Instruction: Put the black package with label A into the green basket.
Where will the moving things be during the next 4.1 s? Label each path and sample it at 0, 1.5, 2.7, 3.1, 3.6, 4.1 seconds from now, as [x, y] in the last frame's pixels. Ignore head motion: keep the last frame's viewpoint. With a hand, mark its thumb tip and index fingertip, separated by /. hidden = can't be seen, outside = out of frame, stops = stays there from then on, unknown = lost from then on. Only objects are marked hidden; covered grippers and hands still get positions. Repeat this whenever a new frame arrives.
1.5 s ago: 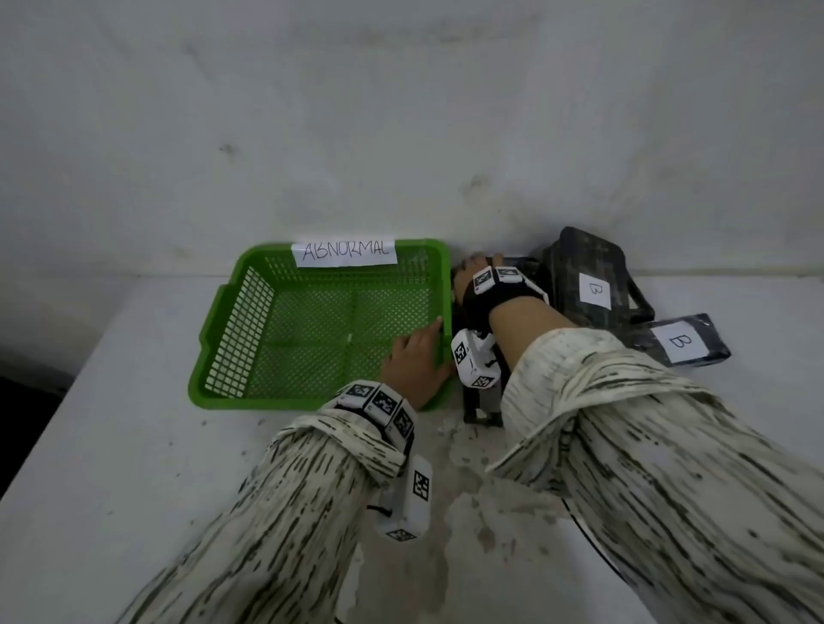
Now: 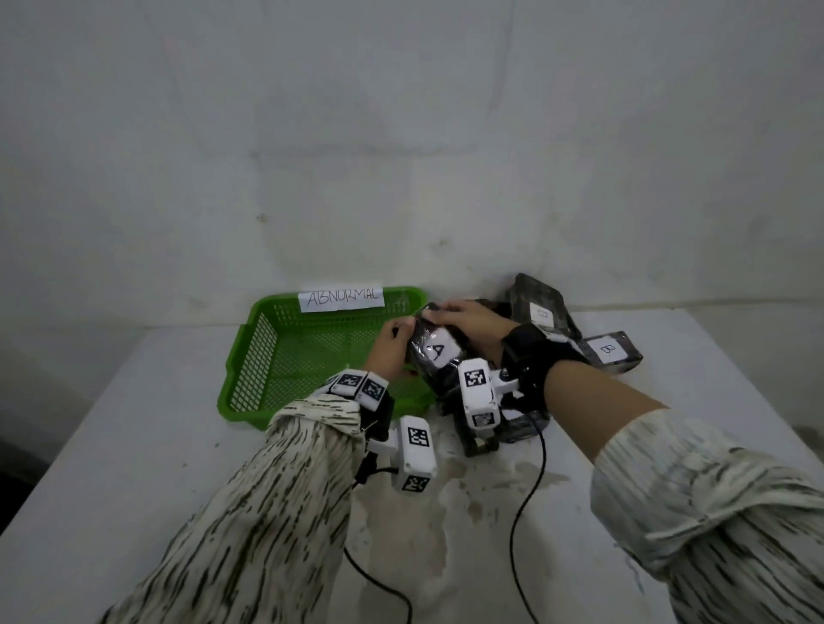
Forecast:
black package labeled A: [436, 351] [395, 359] [409, 377] [406, 382] [397, 389] [409, 387]
left hand: [411, 316]/[413, 321] [379, 367]/[377, 341] [400, 364]/[388, 353] [394, 356]/[382, 352] [373, 344]/[387, 346] [393, 350]/[390, 326]
right hand: [420, 320]/[420, 326] [382, 380]/[390, 348] [406, 377]/[405, 354] [404, 353]/[398, 352] [397, 376]/[406, 356] [408, 350]/[388, 361]

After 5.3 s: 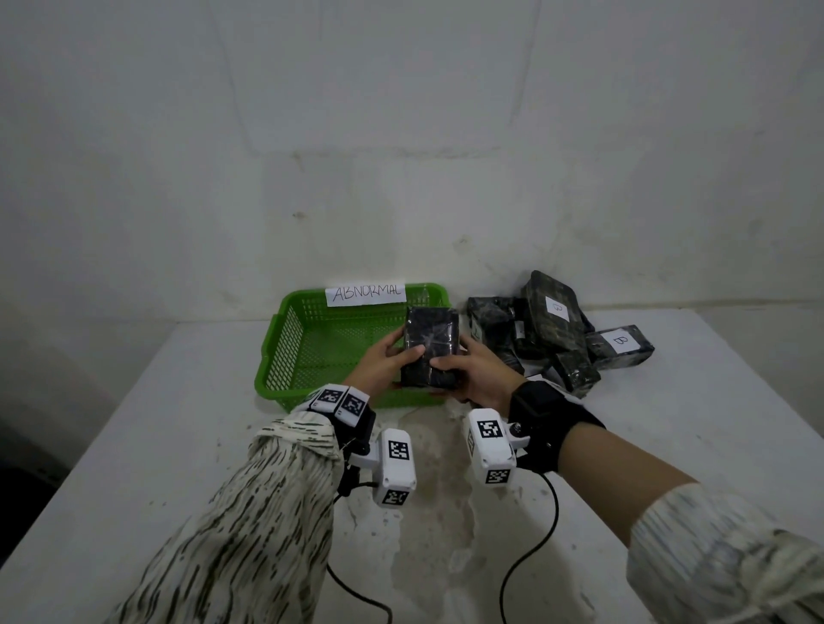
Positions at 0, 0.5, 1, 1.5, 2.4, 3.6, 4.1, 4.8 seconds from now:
black package labeled A: [431, 346] [436, 341] [436, 353] [437, 364] [439, 355] [425, 363] [425, 355] [428, 348]
left hand: [424, 352]/[410, 324] [425, 359]/[397, 318] [416, 333]/[424, 334] [433, 339]/[428, 325] [418, 361]/[409, 322] [417, 336]/[425, 336] [427, 354]/[416, 327] [425, 369]/[417, 332]
right hand: [428, 366]/[427, 339] [434, 368]/[441, 331] [433, 329]/[445, 338] [429, 349]/[439, 351] [431, 375]/[459, 324] [427, 364]/[426, 333] [427, 371]/[429, 331] [424, 380]/[434, 328]

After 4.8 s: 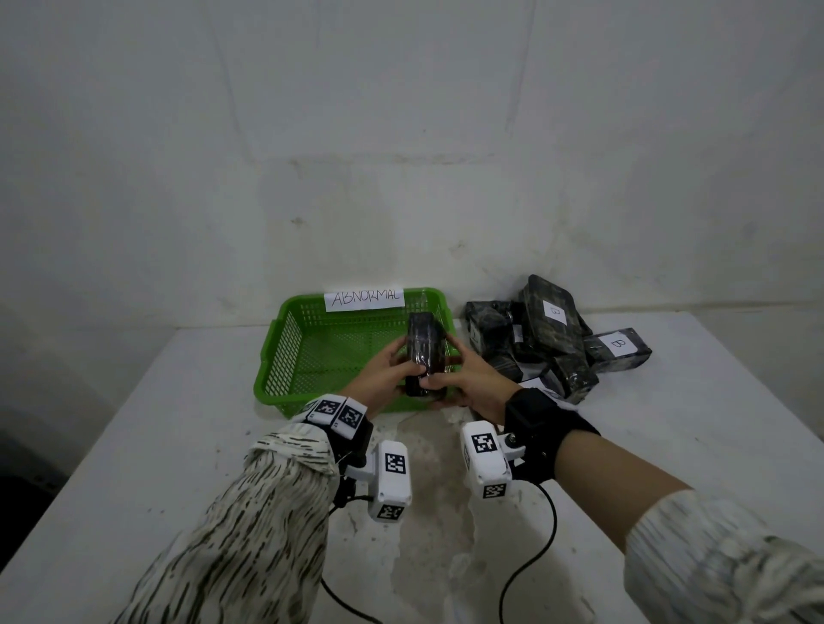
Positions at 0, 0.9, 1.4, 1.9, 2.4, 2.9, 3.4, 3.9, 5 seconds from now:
black package labeled A: [426, 352] [430, 369] [433, 370] [423, 357] [427, 352] [435, 366] [436, 375] [425, 366] [420, 371]
left hand: [423, 374]/[415, 336] [418, 341]/[418, 343] [418, 331]/[404, 324] [424, 338]/[412, 315] [430, 369]/[416, 328] [412, 333]/[435, 352] [438, 358]/[440, 359] [431, 358]/[441, 361] [398, 343]/[429, 379]
right hand: [422, 384]/[432, 332] [437, 326]/[408, 344] [425, 345]/[412, 342] [419, 377]/[424, 334] [423, 383]/[429, 332] [411, 364]/[435, 332] [422, 346]/[420, 355] [416, 375]/[421, 347] [424, 331]/[419, 335]

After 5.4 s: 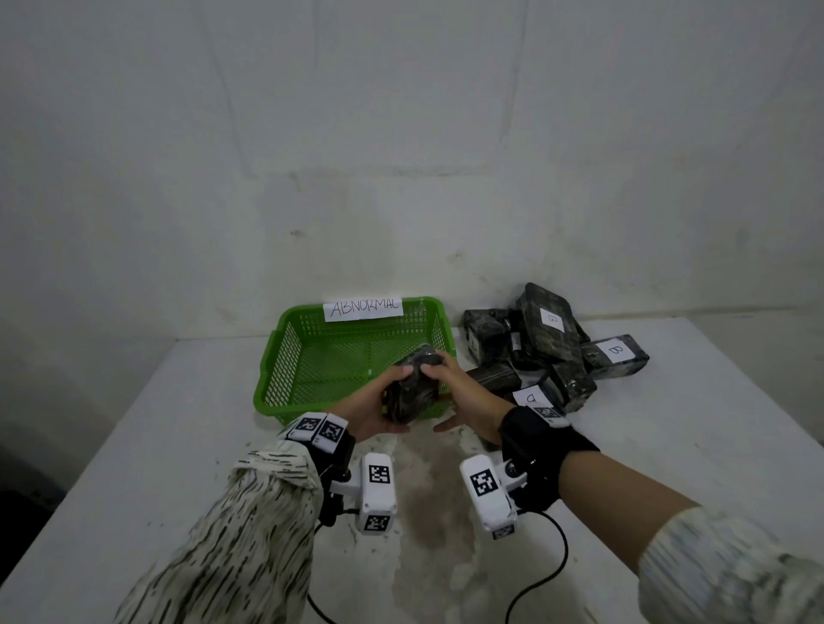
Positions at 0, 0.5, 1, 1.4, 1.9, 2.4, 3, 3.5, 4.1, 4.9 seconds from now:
black package labeled A: [412, 385] [390, 370] [364, 341] [360, 350] [355, 337] [332, 340] stops
black package labeled A: [487, 337] [487, 337] [487, 337] [487, 337] [487, 337] [487, 337] [487, 337] [482, 330] [485, 330] [442, 367]
left hand: [421, 368]/[426, 377] [392, 387]/[382, 376] [336, 316]/[370, 335] [347, 348]/[344, 326] [309, 328]/[304, 307] [287, 340]/[287, 331] [307, 339]/[280, 322] [456, 356]/[443, 343] [462, 378]/[455, 349] [427, 344]/[425, 340]
right hand: [422, 363]/[418, 353] [416, 329]/[395, 349] [361, 366]/[371, 330] [359, 353]/[375, 330] [364, 338]/[377, 332] [341, 341]/[351, 339] [361, 321]/[367, 311] [464, 333]/[475, 310] [482, 314]/[487, 300] [440, 335]/[438, 338]

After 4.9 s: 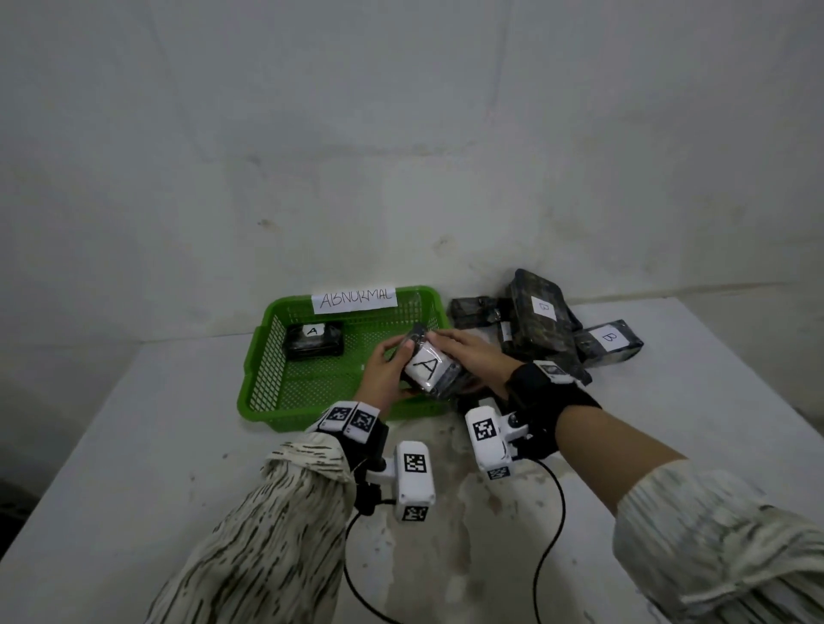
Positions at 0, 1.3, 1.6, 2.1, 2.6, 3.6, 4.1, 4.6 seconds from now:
black package labeled A: [430, 365] [449, 354] [450, 352] [446, 356] [434, 364] [446, 350] [447, 345] [447, 362]
left hand: [414, 344]/[411, 340] [440, 354]/[431, 336] [441, 360]/[433, 338] [436, 364]/[419, 335] [461, 345]/[442, 342] [445, 353]/[439, 334] [444, 356]/[420, 321] [425, 335]/[427, 340]
right hand: [427, 335]/[425, 336] [449, 367]/[447, 336] [451, 365]/[450, 335] [465, 335]/[457, 330] [456, 366]/[460, 354] [454, 361]/[451, 338] [454, 355]/[456, 332] [454, 350]/[462, 339]

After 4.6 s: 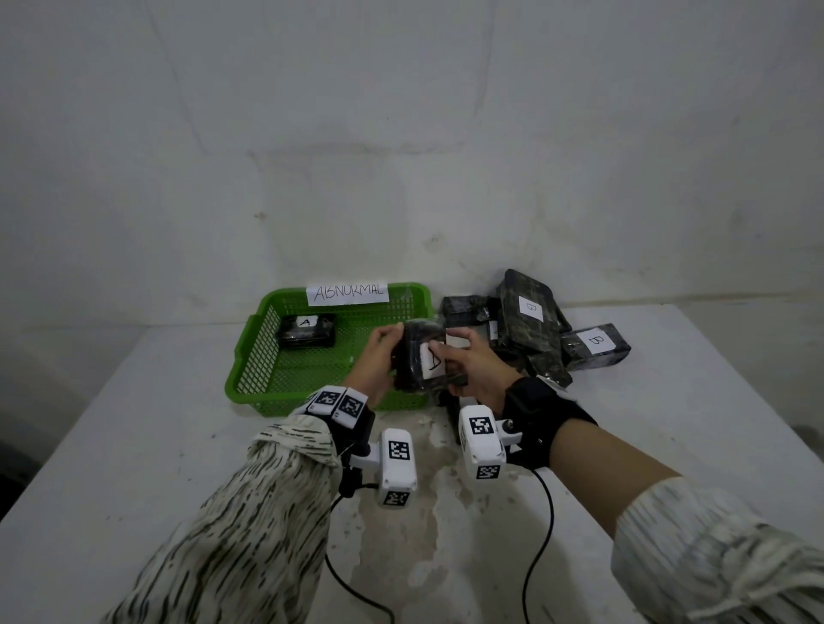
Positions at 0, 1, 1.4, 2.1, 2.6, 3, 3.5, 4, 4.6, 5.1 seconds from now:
black package labeled A: [425, 355] [424, 358] [424, 349] [410, 353] [425, 352] [415, 339] [416, 348] [415, 351] [410, 335] [421, 341]
left hand: [401, 327]/[404, 333] [419, 345]/[408, 329] [419, 345]/[401, 326] [399, 330]/[380, 323] [422, 347]/[411, 322] [415, 335]/[391, 312] [398, 322]/[420, 333] [408, 331]/[410, 342] [409, 324]/[395, 313] [392, 317]/[420, 340]
right hand: [429, 343]/[441, 334] [420, 360]/[416, 337] [417, 367]/[428, 319] [428, 332]/[433, 328] [421, 326]/[418, 324] [416, 344]/[413, 324] [421, 323]/[414, 337] [416, 332]/[409, 338] [447, 309]/[429, 358] [411, 330]/[420, 314]

